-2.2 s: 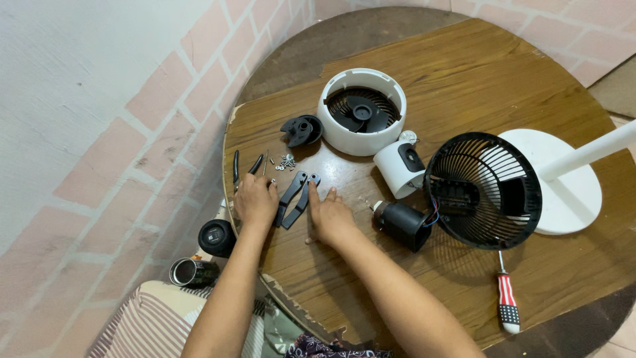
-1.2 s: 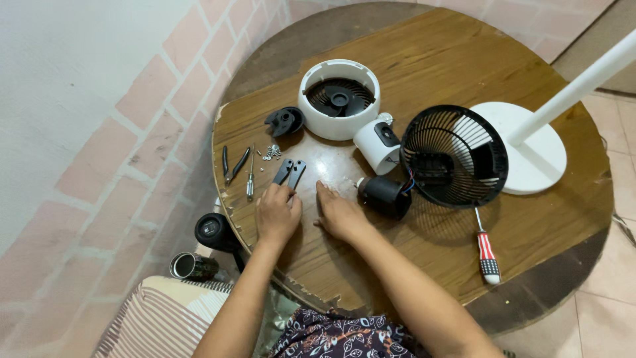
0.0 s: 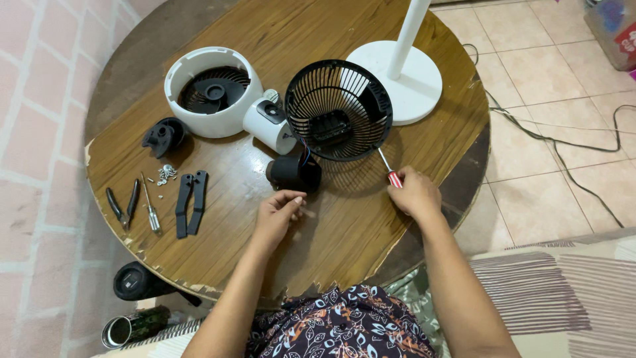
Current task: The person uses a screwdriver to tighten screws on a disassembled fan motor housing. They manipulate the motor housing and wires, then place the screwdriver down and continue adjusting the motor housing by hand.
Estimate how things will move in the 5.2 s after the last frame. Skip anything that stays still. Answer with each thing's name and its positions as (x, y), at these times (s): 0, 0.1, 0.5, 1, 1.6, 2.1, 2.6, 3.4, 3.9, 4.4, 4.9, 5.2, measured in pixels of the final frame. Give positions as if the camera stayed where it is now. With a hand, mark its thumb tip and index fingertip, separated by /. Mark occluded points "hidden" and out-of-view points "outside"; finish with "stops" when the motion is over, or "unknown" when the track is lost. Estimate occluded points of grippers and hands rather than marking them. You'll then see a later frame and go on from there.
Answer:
flag-handled screwdriver: (396, 182) (394, 186) (362, 211) (329, 209) (327, 210) (327, 211) (326, 210) (361, 198) (359, 199) (343, 189) (329, 151) (329, 151)
left hand: (298, 200)/(303, 196) (290, 200)/(295, 196) (270, 200)/(276, 194) (272, 202)/(277, 198) (273, 201)/(279, 198) (275, 201)/(280, 197) (282, 205)/(283, 197) (279, 206)/(273, 193) (277, 204)/(272, 192) (258, 189)/(245, 174) (272, 203)/(261, 172) (268, 200)/(260, 173)
right hand: (390, 187)/(401, 177) (391, 192)/(399, 184) (362, 220)/(357, 212) (330, 215)/(323, 212) (331, 219)/(324, 213) (330, 220)/(322, 212) (331, 219)/(323, 213) (368, 209)/(360, 195) (366, 213)/(360, 193) (322, 205)/(329, 170) (309, 196)/(321, 167) (296, 206)/(312, 171)

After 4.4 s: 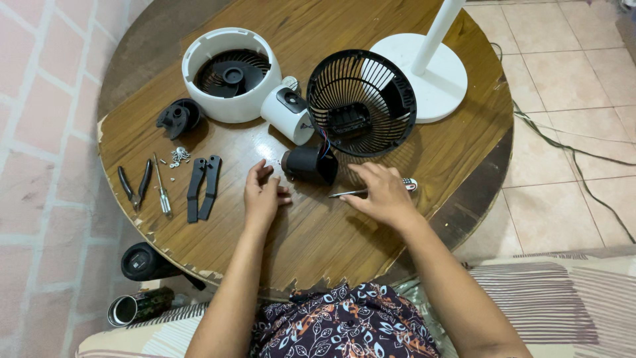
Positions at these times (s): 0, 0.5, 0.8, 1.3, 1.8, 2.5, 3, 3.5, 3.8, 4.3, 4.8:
flag-handled screwdriver: (383, 189) (377, 150) stops
black motor housing: (310, 165) (314, 164) (309, 169) (299, 167) (296, 173) (298, 177) (299, 179) stops
left hand: (276, 178)/(264, 160) (289, 193)/(280, 160) (286, 190)/(279, 160) (288, 191)/(275, 163) (289, 193)/(283, 164) (292, 192)/(288, 163) (292, 193)/(288, 161) (294, 194)/(290, 165) stops
right hand: (342, 199)/(352, 164) (329, 188)/(344, 160) (316, 198)/(334, 163) (312, 194)/(322, 170) (307, 200)/(320, 175) (302, 206)/(316, 164) (300, 211)/(318, 157) (301, 219)/(306, 146) (301, 214)/(303, 146) (301, 212)/(302, 146) (298, 216)/(316, 146)

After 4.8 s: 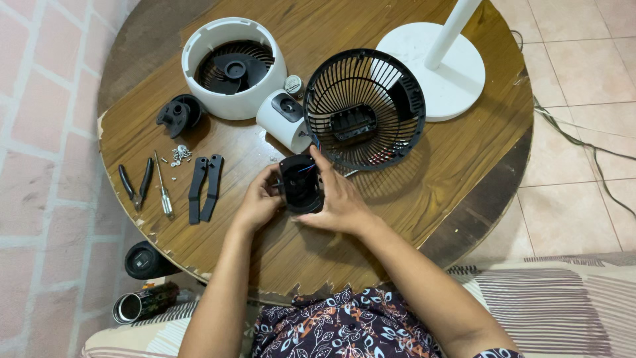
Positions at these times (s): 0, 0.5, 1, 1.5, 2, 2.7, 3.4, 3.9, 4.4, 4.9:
left hand: (292, 196)/(288, 169) (290, 197)/(288, 171) (289, 198)/(288, 172) (291, 197)/(289, 170) (291, 197)/(289, 174) (271, 189)/(285, 171) stops
right hand: (297, 221)/(316, 148) (299, 209)/(313, 149) (299, 208)/(311, 150) (296, 207)/(310, 151) (295, 208)/(311, 150) (302, 209)/(310, 151) (302, 209)/(312, 148) (301, 210)/(312, 148) (321, 209)/(329, 153) (364, 183)/(370, 185)

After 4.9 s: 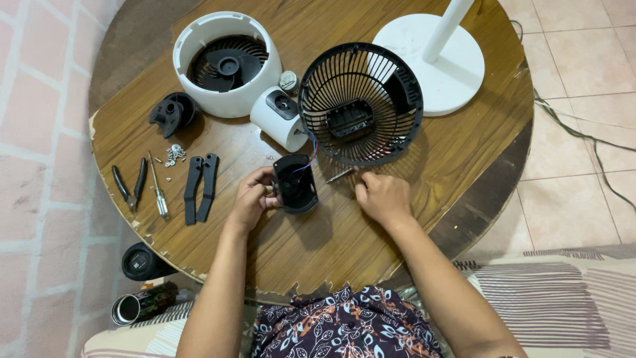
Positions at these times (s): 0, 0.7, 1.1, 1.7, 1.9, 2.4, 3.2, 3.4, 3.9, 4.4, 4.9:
flag-handled screwdriver: (376, 155) (389, 167) (387, 181) (376, 208) (369, 209) (337, 209) (318, 204) (313, 203) (303, 202) (300, 205) (298, 200)
right hand: (360, 182)/(366, 184) (379, 191)/(380, 179) (389, 193)/(393, 191) (371, 217)/(361, 203) (362, 214)/(355, 197) (343, 217)/(341, 198) (331, 214)/(331, 200) (327, 212)/(320, 198) (315, 209)/(302, 194) (302, 217)/(304, 193) (306, 214)/(303, 185)

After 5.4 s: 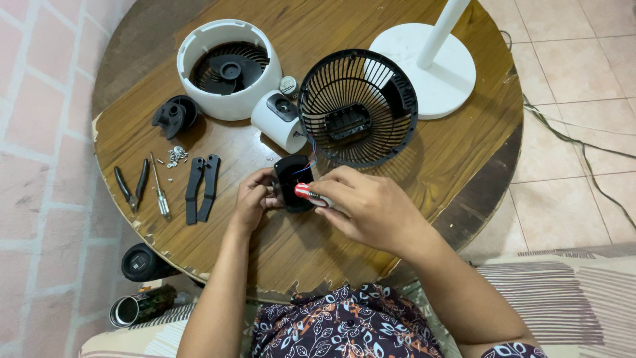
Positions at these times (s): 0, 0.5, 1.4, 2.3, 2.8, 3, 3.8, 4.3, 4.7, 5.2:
right hand: (320, 211)/(312, 188) (296, 195)/(303, 176) (308, 208)/(316, 183) (318, 211)/(304, 199) (300, 214)/(317, 187) (296, 209)/(330, 191) (320, 218)/(309, 193) (296, 212)/(330, 193) (314, 225)/(309, 201) (308, 213)/(312, 188)

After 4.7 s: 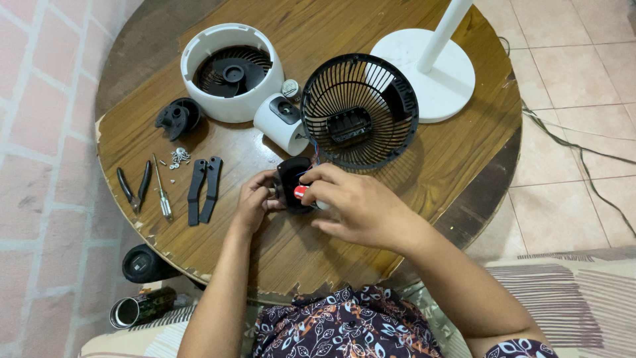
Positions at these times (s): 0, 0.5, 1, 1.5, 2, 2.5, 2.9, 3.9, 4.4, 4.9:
right hand: (318, 225)/(313, 201) (311, 213)/(316, 188) (302, 213)/(314, 176) (336, 209)/(315, 192) (302, 209)/(325, 194) (313, 223)/(315, 201) (326, 217)/(313, 195) (324, 215)/(315, 192) (310, 207)/(320, 185) (298, 204)/(310, 182)

